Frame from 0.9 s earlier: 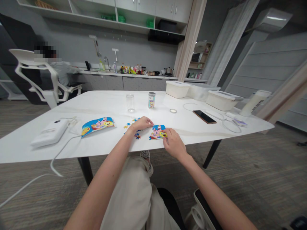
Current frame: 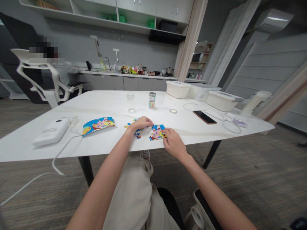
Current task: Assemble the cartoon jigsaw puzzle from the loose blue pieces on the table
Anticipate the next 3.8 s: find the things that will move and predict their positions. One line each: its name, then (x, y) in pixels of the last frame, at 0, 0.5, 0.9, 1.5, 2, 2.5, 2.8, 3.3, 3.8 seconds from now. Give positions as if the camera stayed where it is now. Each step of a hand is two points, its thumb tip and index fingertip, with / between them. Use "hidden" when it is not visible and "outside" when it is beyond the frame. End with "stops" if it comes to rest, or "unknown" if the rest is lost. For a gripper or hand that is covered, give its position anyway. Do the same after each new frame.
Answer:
left hand: (152, 126)/(152, 127) (151, 126)/(152, 127) (149, 126)/(149, 128) (145, 125)/(147, 126) (149, 127)/(150, 128) (149, 126)/(150, 127) (148, 125)/(148, 126) (149, 126)/(150, 127) (135, 114)/(136, 116)
right hand: (165, 138)/(161, 133) (155, 132)/(152, 132) (156, 134)/(152, 132) (158, 133)/(153, 131) (161, 129)/(157, 126) stops

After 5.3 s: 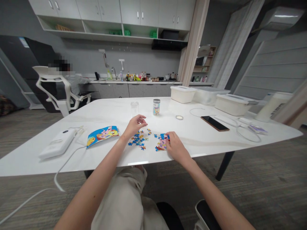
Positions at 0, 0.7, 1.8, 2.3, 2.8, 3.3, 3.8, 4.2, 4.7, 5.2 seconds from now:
small blue jigsaw piece: hidden (150, 127) (151, 130) (152, 129) (151, 129) (153, 134) (153, 136) (153, 135) (153, 131) (154, 131)
left hand: (148, 125)/(146, 120) (150, 128)/(147, 124) (152, 131)/(151, 128) (153, 130)/(150, 131) (152, 130)/(152, 129) (152, 135)/(153, 135) (153, 136)/(153, 136) (153, 135)/(153, 136) (154, 133)/(151, 132) (154, 133)/(151, 133)

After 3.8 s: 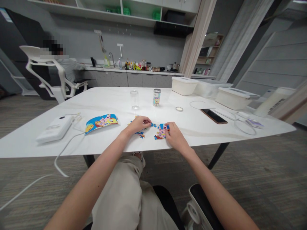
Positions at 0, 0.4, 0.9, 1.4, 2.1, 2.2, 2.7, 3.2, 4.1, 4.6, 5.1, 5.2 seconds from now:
small blue jigsaw piece: (152, 125) (152, 124) (152, 120) stops
left hand: (151, 125)/(152, 125) (151, 124)/(152, 125) (153, 122)/(150, 121) (153, 121)/(150, 122) (151, 119)/(149, 119) (152, 119)/(149, 119) (153, 120)/(150, 119) (153, 118)/(150, 120) (152, 117)/(150, 119) (153, 120)/(151, 122) (152, 119)/(151, 121) (152, 118)/(151, 121)
right hand: (167, 129)/(163, 126) (167, 129)/(163, 126) (166, 130)/(163, 126) (166, 130)/(163, 126) (149, 118)/(150, 118) (149, 118)/(150, 118) (151, 118)/(153, 117) (153, 118)/(154, 117) (153, 119)/(153, 117) (152, 119)/(151, 117) stops

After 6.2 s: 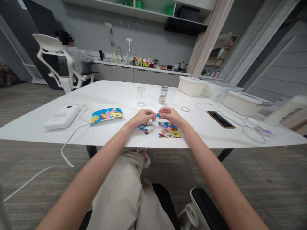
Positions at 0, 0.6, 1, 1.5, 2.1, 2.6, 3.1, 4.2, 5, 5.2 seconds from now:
left hand: (157, 117)/(156, 118) (157, 116)/(156, 118) (157, 117)/(156, 119) (158, 117)/(156, 119) (155, 116)/(156, 119) (156, 117)/(155, 120) (154, 122)/(154, 124) (132, 110)/(133, 111) (138, 115)/(140, 116) (139, 114)/(141, 115)
right hand: (159, 116)/(159, 112) (159, 117)/(159, 112) (158, 118)/(158, 114) (159, 117)/(158, 114) (159, 118)/(159, 114) (159, 118)/(158, 114) (160, 120)/(158, 120) (162, 117)/(162, 117) stops

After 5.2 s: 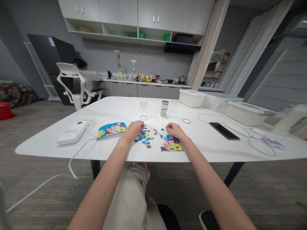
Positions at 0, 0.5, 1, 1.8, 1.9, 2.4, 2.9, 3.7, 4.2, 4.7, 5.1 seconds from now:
left hand: (142, 127)/(144, 129) (155, 130)/(156, 131) (157, 131)/(157, 132) (159, 136)/(160, 138) (157, 135)/(159, 136) (138, 126)/(141, 125) (136, 125)/(139, 125) (140, 127)/(141, 128) (143, 130)/(143, 131) stops
right hand: (167, 129)/(166, 129) (159, 130)/(158, 130) (162, 130)/(160, 130) (165, 134)/(163, 134) (165, 133)/(162, 133) (167, 132)/(164, 131) (167, 133)/(164, 131) (166, 133)/(166, 133) (160, 132)/(159, 133) (150, 141)/(149, 141) (152, 142)/(152, 141)

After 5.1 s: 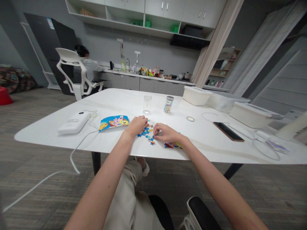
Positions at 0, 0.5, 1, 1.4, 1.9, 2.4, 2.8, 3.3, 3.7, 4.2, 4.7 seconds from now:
small blue jigsaw piece: (154, 136) (165, 125) (167, 128) (168, 130) (168, 130) (167, 130) (168, 129) stops
left hand: (148, 125)/(146, 125) (148, 124)/(146, 124) (160, 129)/(159, 131) (167, 139)/(168, 140) (168, 140)/(169, 139) (168, 140)/(169, 140) (168, 140)/(170, 137) (165, 133)/(164, 131) (165, 133)/(164, 132) (162, 133)/(162, 130) (162, 134)/(162, 131)
right hand: (156, 137)/(155, 137) (166, 125)/(164, 127) (169, 130)/(168, 129) (170, 131)/(168, 130) (170, 131)/(167, 130) (169, 132)/(166, 131) (168, 128)/(167, 129) (167, 127)/(166, 128) (168, 126)/(166, 128) (171, 123)/(168, 125) (169, 125)/(166, 124)

